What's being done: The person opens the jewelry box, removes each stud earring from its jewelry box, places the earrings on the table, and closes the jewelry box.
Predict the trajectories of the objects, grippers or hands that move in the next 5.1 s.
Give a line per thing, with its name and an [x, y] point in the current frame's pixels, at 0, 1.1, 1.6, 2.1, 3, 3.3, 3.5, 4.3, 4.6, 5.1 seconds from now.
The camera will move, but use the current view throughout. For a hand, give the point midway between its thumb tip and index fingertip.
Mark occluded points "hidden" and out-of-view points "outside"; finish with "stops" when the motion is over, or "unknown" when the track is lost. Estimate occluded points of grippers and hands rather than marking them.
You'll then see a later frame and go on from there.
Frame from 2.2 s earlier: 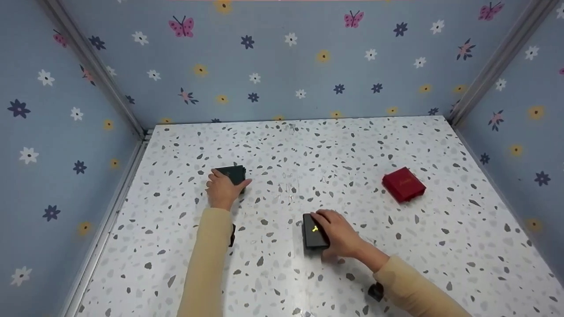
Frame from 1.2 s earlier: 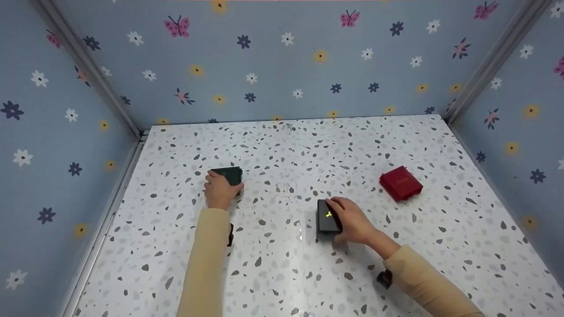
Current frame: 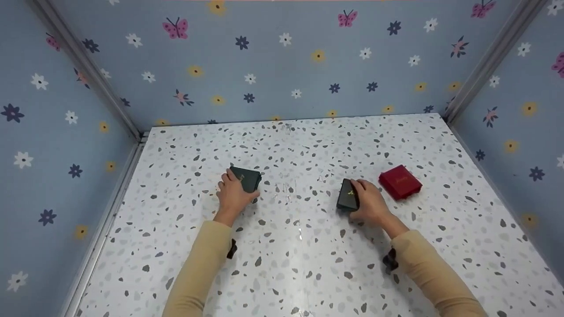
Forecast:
dark green jewelry box: [350, 195] [357, 184] [357, 183] [357, 183] [356, 184] [361, 185] stops
dark green jewelry box lid: [245, 179] [277, 199] [289, 211] [300, 220] [313, 231] stops
dark green jewelry box base: [248, 186] [281, 206] [292, 218] [304, 227] [316, 239] stops
left hand: [237, 175] [269, 196] [281, 207] [292, 217] [306, 228] stops
right hand: [344, 193] [351, 181] [351, 180] [351, 180] [346, 182] [342, 184] [338, 188] [323, 216] [322, 224] [319, 229]

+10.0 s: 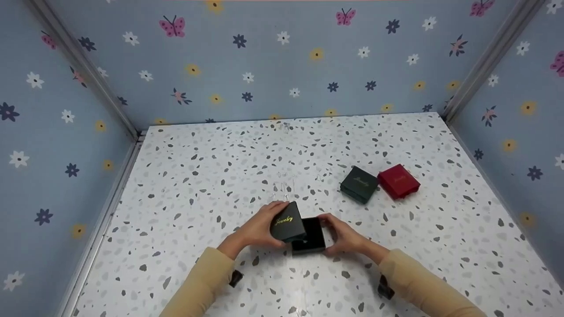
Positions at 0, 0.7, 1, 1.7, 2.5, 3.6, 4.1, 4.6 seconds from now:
dark green jewelry box lid: [286, 222] [266, 222] [262, 223] [258, 223] stops
left hand: [281, 218] [259, 220] [256, 220] [253, 220] [257, 219] [276, 215] [288, 217] [298, 220]

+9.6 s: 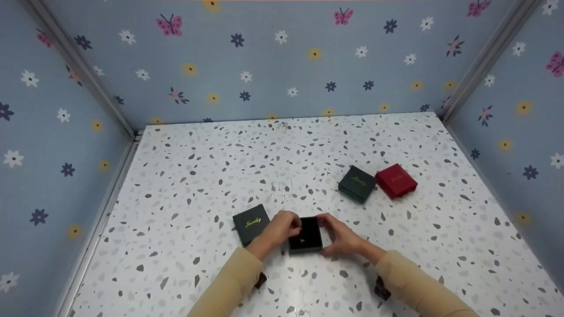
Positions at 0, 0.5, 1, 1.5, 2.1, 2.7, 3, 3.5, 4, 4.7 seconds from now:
small stud earring: [300, 228] [301, 219] [298, 206] [296, 198] [296, 192] [295, 191] [295, 191] hidden hidden hidden
left hand: [294, 223] [295, 216] [291, 201] [289, 192] [289, 185] stops

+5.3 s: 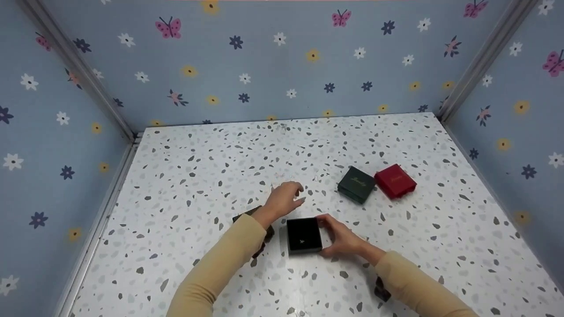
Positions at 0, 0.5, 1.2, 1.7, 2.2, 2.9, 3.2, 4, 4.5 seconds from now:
left hand: [297, 191] [299, 206] [298, 225] [298, 234] [298, 236] [298, 237] [297, 237] [296, 235] [297, 226]

